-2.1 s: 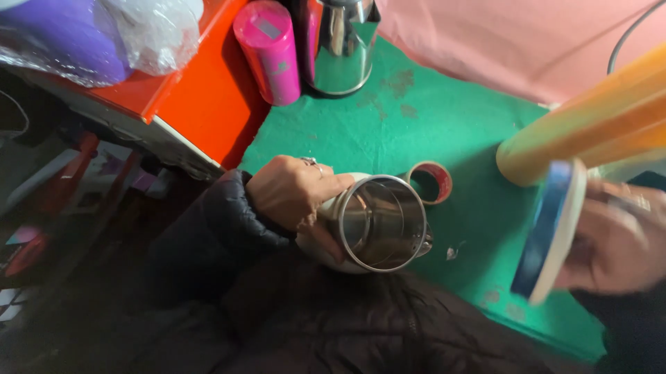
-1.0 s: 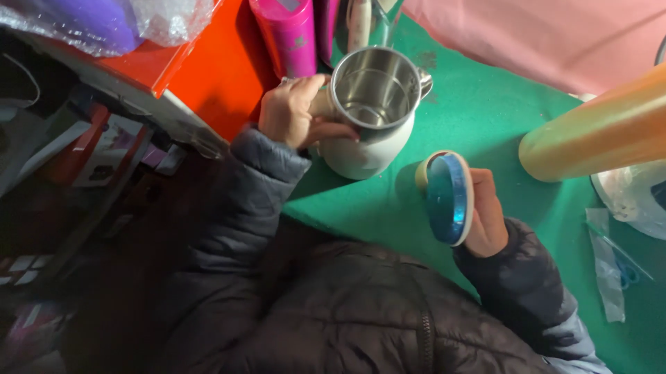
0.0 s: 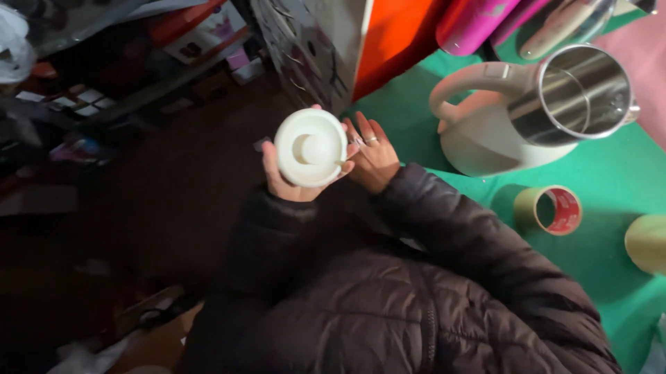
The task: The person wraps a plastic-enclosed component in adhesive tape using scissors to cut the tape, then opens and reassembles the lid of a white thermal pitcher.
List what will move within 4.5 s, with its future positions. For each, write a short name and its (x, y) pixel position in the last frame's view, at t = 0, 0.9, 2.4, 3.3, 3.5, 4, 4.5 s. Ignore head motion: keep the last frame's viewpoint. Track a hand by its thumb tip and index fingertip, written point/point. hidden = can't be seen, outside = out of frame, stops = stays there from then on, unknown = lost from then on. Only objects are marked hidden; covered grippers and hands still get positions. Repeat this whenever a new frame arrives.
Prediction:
white pitcher lid with blue film: (310, 148) (361, 128) (375, 151) (376, 163) (375, 151) (356, 105) (488, 173)
left hand: (262, 141)/(315, 107) (355, 107)/(389, 104) (376, 104)/(408, 115) (371, 128)/(396, 128) (378, 121)/(403, 109) (307, 82)/(360, 50) (466, 115)/(521, 147)
right hand: (343, 161)/(336, 132) (363, 174)/(373, 126) (384, 197)/(392, 125) (398, 156)/(403, 128) (380, 174)/(401, 122) (387, 208)/(386, 193) (482, 213)/(516, 186)

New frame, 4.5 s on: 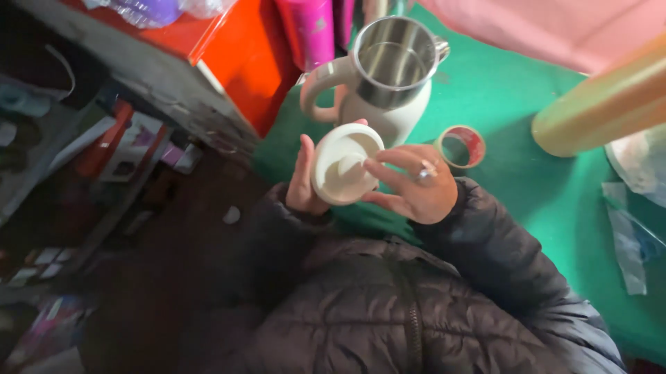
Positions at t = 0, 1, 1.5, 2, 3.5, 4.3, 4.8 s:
white thermal pitcher: (385, 85) (389, 108) (391, 106) (383, 64) (370, 84) (352, 71) (352, 71)
white pitcher lid with blue film: (348, 164) (398, 39) (399, 41) (440, 84) (371, 143) (381, 162) (399, 174)
adhesive tape roll with red core: (460, 148) (460, 148) (460, 148) (460, 148) (460, 148) (451, 155) (423, 82)
left hand: (296, 133)/(363, 123) (389, 106)/(353, 34) (387, 105)/(353, 43) (411, 131)/(368, 39) (381, 154)/(367, 127) (388, 165)/(375, 140) (400, 175)/(393, 153)
right hand: (368, 197)/(366, 165) (410, 60)/(391, 12) (417, 57)/(397, 14) (462, 87)/(440, 46) (398, 133)/(413, 89) (440, 179)/(454, 127) (412, 109)/(424, 54)

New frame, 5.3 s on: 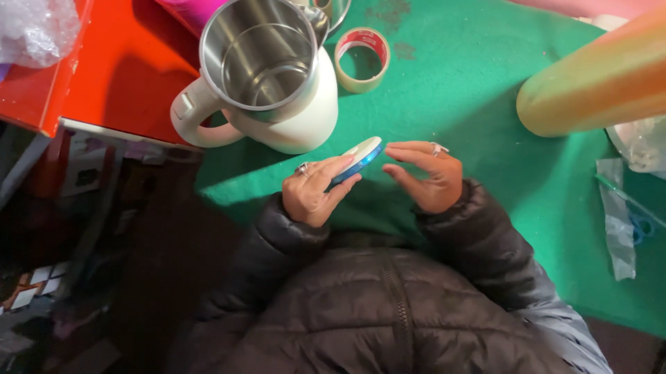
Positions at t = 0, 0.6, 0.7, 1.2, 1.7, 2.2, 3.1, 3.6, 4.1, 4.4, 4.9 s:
white pitcher lid with blue film: (356, 161) (357, 165) (356, 167) (351, 162) (350, 160) (352, 163) (369, 163) (365, 183) (363, 175) (357, 170) (352, 172)
left hand: (355, 177)/(349, 155) (356, 184)/(354, 165) (358, 185)/(354, 167) (360, 185)/(359, 166) (361, 184)/(364, 169) (361, 187)/(369, 175) (378, 202)/(357, 150) (363, 204)/(362, 141) (369, 212)/(359, 140) (372, 208)/(347, 129) (369, 208)/(344, 132)
right hand: (388, 169)/(389, 151) (377, 180)/(373, 171) (379, 173)/(378, 162) (378, 181)/(407, 152) (381, 174)/(409, 149) (383, 170)/(412, 149) (395, 173)/(422, 155) (389, 182)/(413, 159) (394, 177)/(404, 155) (382, 190)/(382, 168) (547, 110)/outside

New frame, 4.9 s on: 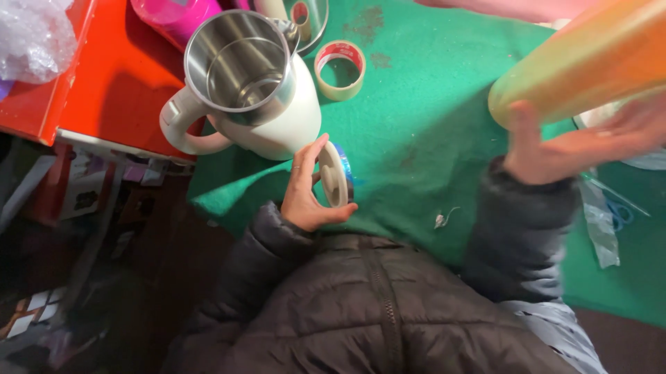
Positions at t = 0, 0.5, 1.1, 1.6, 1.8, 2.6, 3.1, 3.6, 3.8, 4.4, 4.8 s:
white pitcher lid with blue film: (335, 175) (340, 176) (344, 178) (343, 179) (340, 180) (347, 176) (355, 171) (357, 173) stops
large yellow plastic wrap roll: (583, 62) (605, 48) (620, 42) outside outside (361, 49) stops
left hand: (352, 209)/(325, 137) (355, 211)/(329, 138) (358, 213)/(337, 140) (354, 214)/(337, 142) (351, 216)/(333, 143) (361, 218)/(341, 138) (370, 210)/(345, 135) stops
right hand: (511, 108)/outside (542, 66)/outside (537, 81)/outside (442, 21)/outside outside (370, 17)/outside (371, 196)/(371, 163) (377, 190)/(380, 185) (376, 187)/(380, 184) (382, 181)/(383, 178) (384, 184)/(383, 174)

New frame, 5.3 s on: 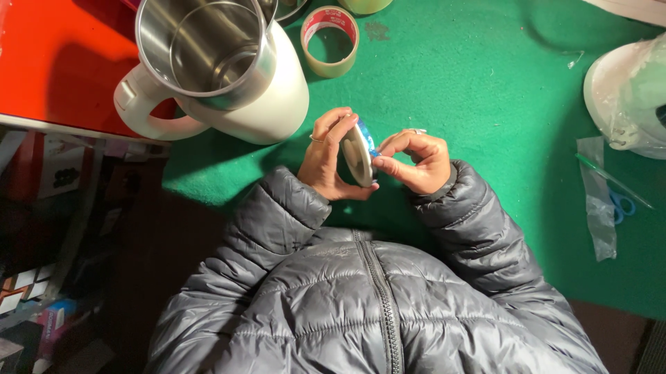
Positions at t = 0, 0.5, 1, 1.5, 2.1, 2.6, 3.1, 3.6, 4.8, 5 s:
right hand: (379, 164)/(381, 158) (381, 159)/(385, 156) (385, 154)/(387, 152) (384, 160)/(385, 154) (373, 175)/(378, 158) (378, 163)/(383, 159) (377, 166)/(378, 152) (377, 163)/(378, 159) (376, 161)/(378, 141) (372, 161)/(376, 140)

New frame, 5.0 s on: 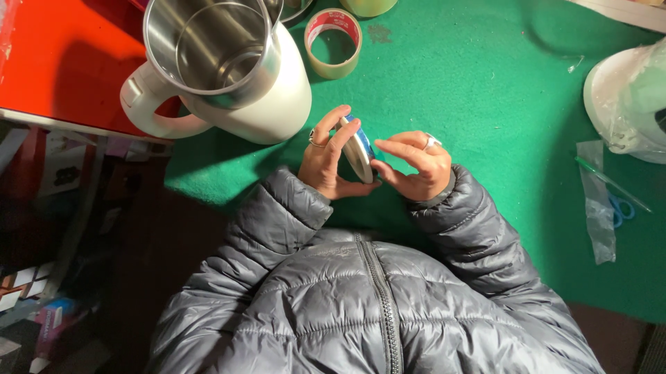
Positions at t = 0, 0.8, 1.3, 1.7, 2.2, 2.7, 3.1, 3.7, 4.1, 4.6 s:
left hand: (374, 180)/(354, 124) (373, 182)/(358, 126) (373, 185)/(360, 128) (372, 184)/(358, 129) (374, 189)/(344, 110) (372, 182)/(343, 112) (372, 181)/(341, 111) (372, 177)/(347, 119) (372, 179)/(348, 122) (374, 180)/(356, 132)
right hand: (375, 165)/(379, 143) (380, 156)/(384, 156) (382, 154)/(384, 154) (376, 162)/(379, 152) (380, 156)/(381, 154) (377, 157)/(377, 156) (379, 154)/(379, 154) (373, 160)/(378, 158) (379, 153)/(381, 153) (375, 162)/(377, 152)

